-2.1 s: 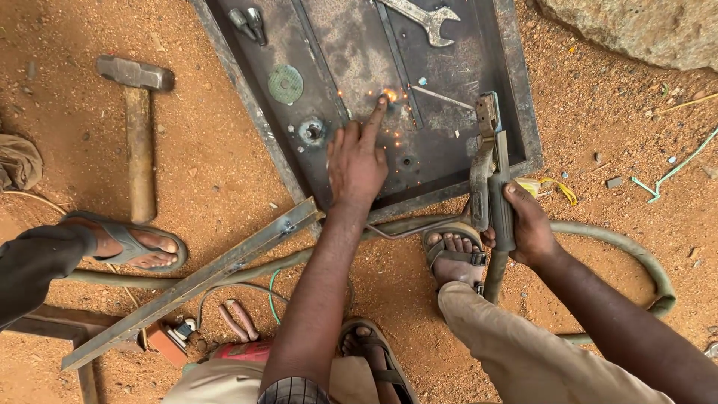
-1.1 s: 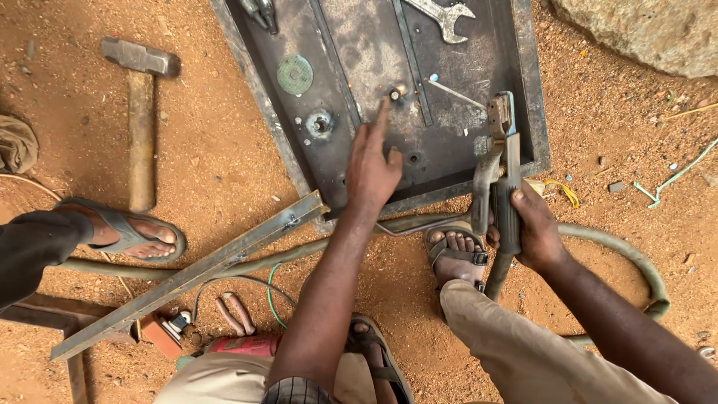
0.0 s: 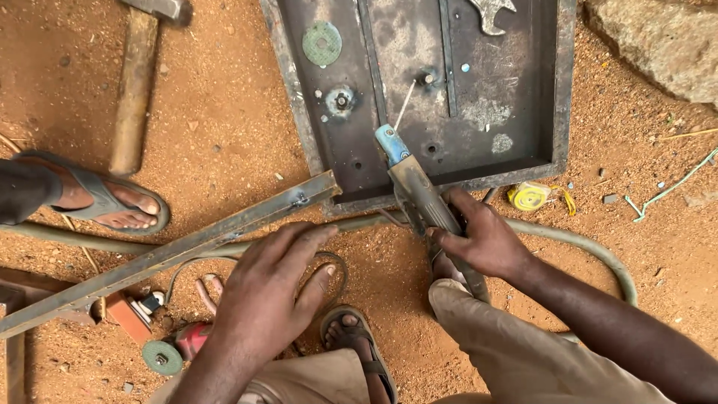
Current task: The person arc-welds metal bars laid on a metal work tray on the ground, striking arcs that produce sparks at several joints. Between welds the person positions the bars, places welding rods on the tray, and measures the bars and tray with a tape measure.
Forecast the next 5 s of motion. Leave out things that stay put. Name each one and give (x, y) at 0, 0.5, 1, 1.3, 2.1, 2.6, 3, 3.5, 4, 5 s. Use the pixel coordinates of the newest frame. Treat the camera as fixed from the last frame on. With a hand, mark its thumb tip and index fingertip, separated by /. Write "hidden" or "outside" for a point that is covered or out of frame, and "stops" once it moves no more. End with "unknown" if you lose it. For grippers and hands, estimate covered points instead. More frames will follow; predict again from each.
welding electrode holder with rod: (418, 189) (415, 185) (437, 174) (411, 185) (423, 181) (422, 187) (429, 180) (426, 180) (427, 180) (433, 180)
left hand: (328, 276)/(329, 227) (332, 272)/(332, 227) (331, 274)/(333, 224) (331, 276)/(330, 224) (329, 280)/(324, 227) (324, 282)/(320, 229) (322, 282)/(319, 230) (324, 284)/(318, 232) stops
right hand: (434, 236)/(442, 204) (429, 228)/(439, 201) (450, 220)/(450, 200) (433, 227)/(443, 192) (435, 225)/(442, 188) (439, 229)/(441, 194) (441, 219)/(444, 185) (442, 220)/(439, 184) (442, 219)/(443, 186) (451, 220)/(456, 187)

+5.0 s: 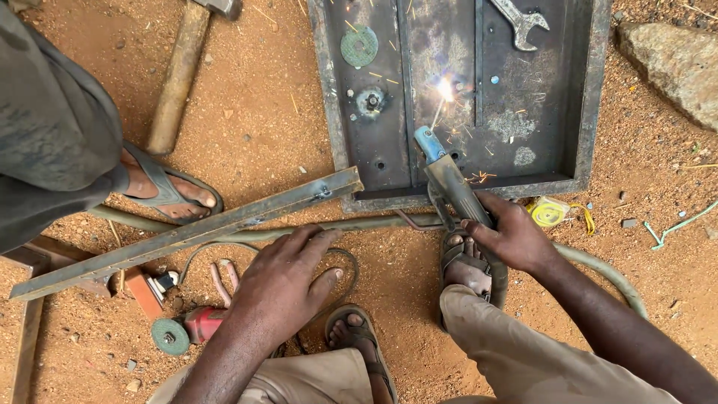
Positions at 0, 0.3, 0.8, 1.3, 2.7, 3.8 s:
welding electrode holder with rod: (451, 186) (449, 188) (450, 185) (452, 187) (461, 206) (507, 180)
left hand: (337, 275)/(334, 224) (336, 276)/(333, 225) (335, 275)/(334, 223) (334, 275)/(333, 222) (338, 269)/(335, 220) (350, 257)/(348, 211)
right hand: (467, 227)/(473, 194) (467, 231)/(471, 192) (467, 225)/(468, 188) (469, 228)/(472, 192) (489, 248)/(476, 209) (513, 197)/(500, 189)

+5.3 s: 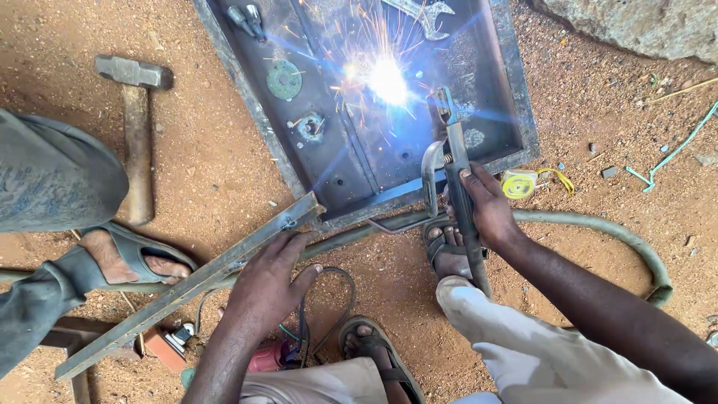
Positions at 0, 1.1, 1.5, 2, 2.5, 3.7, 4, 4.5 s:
welding electrode holder with rod: (455, 163) (463, 161) (455, 165) (457, 163) (474, 162) (471, 157) (461, 161) (455, 163)
right hand: (464, 173)/(452, 171) (472, 175)/(458, 170) (463, 174)/(450, 172) (468, 175)/(454, 174) (490, 169)/(474, 176) (483, 165)/(464, 174) (475, 165)/(457, 176) (469, 164)/(454, 169)

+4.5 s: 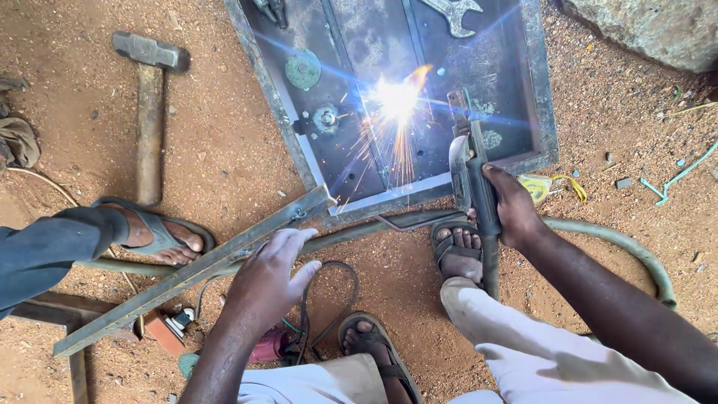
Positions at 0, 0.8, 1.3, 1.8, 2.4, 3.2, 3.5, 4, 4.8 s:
welding electrode holder with rod: (475, 165) (479, 164) (473, 162) (478, 161) (473, 162) (472, 161) (494, 148) (524, 3) (475, 39)
left hand: (316, 265)/(308, 230) (316, 267)/(305, 229) (318, 268)/(312, 227) (316, 270)/(310, 229) (316, 269)/(309, 229) (314, 270)/(308, 229) (308, 267)/(299, 227) (257, 168)/(233, 130) (270, 179)/(243, 130)
right hand: (489, 166)/(472, 171) (492, 167)/(474, 178) (487, 165)/(470, 174) (491, 167)/(471, 176) (486, 165)/(470, 172) (484, 164)/(467, 173) (505, 158)/(492, 152) (532, 21)/outside (503, 54)/(483, 22)

